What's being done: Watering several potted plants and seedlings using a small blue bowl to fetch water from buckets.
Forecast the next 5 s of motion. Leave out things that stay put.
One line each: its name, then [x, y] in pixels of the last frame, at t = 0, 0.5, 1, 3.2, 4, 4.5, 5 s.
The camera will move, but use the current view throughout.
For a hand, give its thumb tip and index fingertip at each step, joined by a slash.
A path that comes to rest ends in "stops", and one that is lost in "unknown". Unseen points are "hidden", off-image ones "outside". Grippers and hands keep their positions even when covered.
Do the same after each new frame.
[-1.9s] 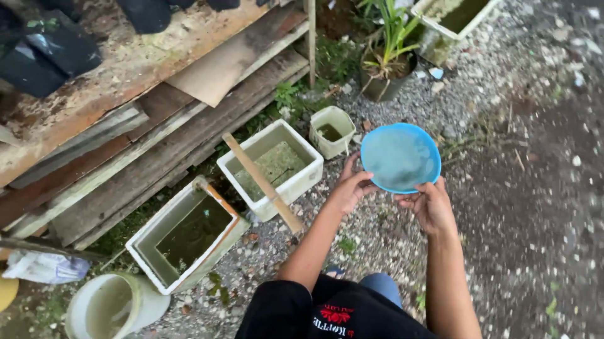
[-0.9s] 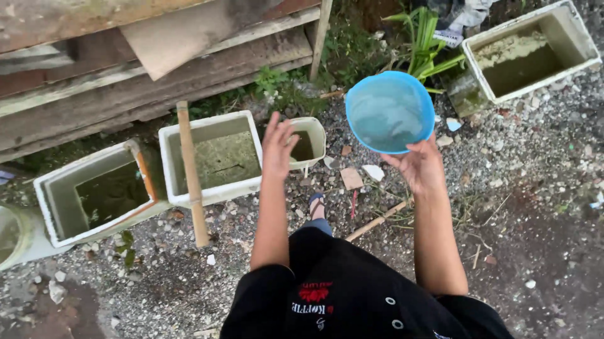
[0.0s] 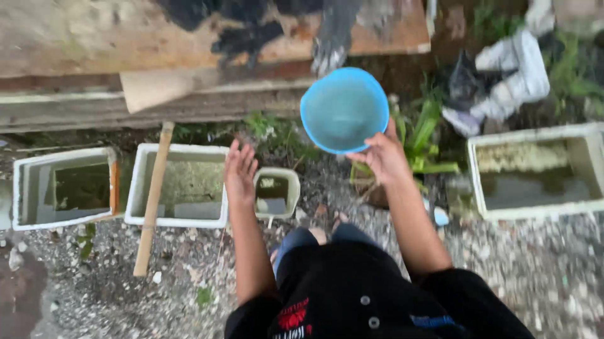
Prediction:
small blue plastic bowl: [344, 110] [341, 51] outside outside outside hidden hidden
left hand: [233, 148]/[233, 137] [251, 160]/[247, 151] [255, 110]/[247, 105] [202, 64]/[189, 79] [190, 95]/[174, 108] [199, 96]/[189, 106] [199, 93]/[179, 108]
right hand: [368, 140]/[375, 115] [375, 70]/[370, 47] outside outside outside unknown

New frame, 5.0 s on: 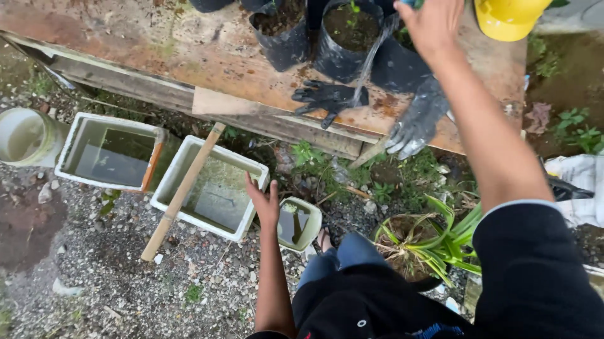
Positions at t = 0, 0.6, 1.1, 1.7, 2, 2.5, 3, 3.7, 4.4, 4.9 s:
small blue plastic bowl: hidden [270, 153] [237, 170] [330, 146] [304, 127] [287, 51] [289, 26] [282, 80] [280, 98] [275, 67]
left hand: [273, 180]/[246, 172] [252, 186]/[248, 174] [207, 211]/[214, 195] [255, 206]/[244, 185] [255, 197]/[240, 178] [234, 145]/[219, 136] [191, 92]/[179, 83] [194, 80]/[191, 74] [207, 93]/[206, 90] [195, 79]/[194, 74]

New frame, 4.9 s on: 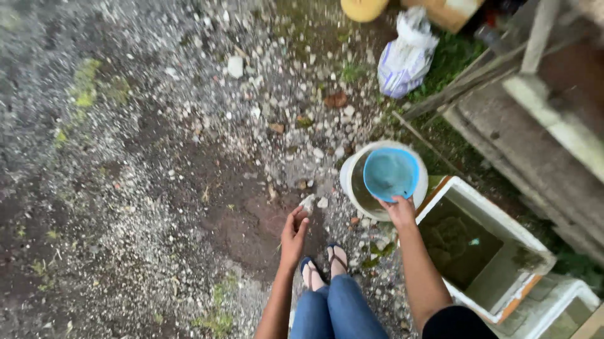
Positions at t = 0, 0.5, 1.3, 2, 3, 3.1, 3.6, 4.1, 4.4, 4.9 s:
small blue plastic bowl: [391, 174] [393, 110] outside outside outside outside outside outside outside outside
left hand: [305, 219]/[300, 206] [257, 178]/[253, 164] outside outside outside outside outside outside outside outside
right hand: [391, 196]/[399, 180] [400, 142]/[404, 126] outside outside outside outside outside outside outside outside

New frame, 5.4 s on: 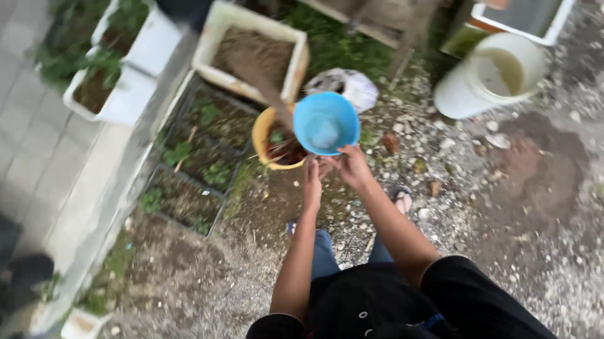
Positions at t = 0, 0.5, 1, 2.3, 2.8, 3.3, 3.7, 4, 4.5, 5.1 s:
small blue plastic bowl: [326, 123] [502, 124] [507, 84] [483, 69] outside [499, 41] [415, 107] [374, 136] [345, 158] [345, 162]
left hand: [312, 161]/[313, 153] [436, 141]/[436, 135] [469, 94]/[469, 90] [458, 65]/[450, 64] [494, 34]/[478, 25] [471, 80]/[442, 66] [400, 148]/[371, 133] [374, 180]/[342, 168] [363, 203]/[319, 198] [361, 205]/[319, 201]
right hand: [339, 147]/[337, 135] [499, 146]/[506, 138] [508, 98]/[510, 102] [485, 88]/[489, 79] [576, 27]/[574, 6] [539, 63]/[516, 38] [450, 118]/[424, 102] [408, 134]/[384, 131] [377, 147]/[356, 144] [376, 151]/[357, 150]

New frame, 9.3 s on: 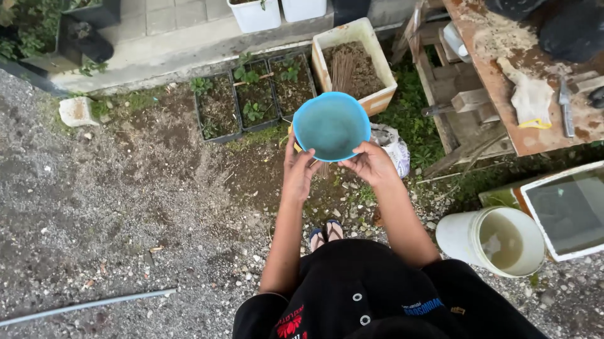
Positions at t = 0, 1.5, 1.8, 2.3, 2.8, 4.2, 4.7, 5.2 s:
small blue plastic bowl: [331, 126] [285, 80] [283, 67] [292, 23] [288, 10] [286, 5] outside [236, 19]
left hand: [312, 150]/[294, 131] [232, 89]/[225, 78] [186, 70]/[188, 65] [178, 53]/[180, 51] [182, 46]/[181, 43] [181, 44]/[180, 41] [183, 37]/[184, 33] [214, 41]/[228, 42]
right hand: [355, 147]/[348, 136] [302, 101]/[296, 96] [294, 84]/[290, 82] [299, 37]/[296, 35] [293, 21]/[299, 14] [289, 15]/[304, 2] outside [242, 41]/[244, 37]

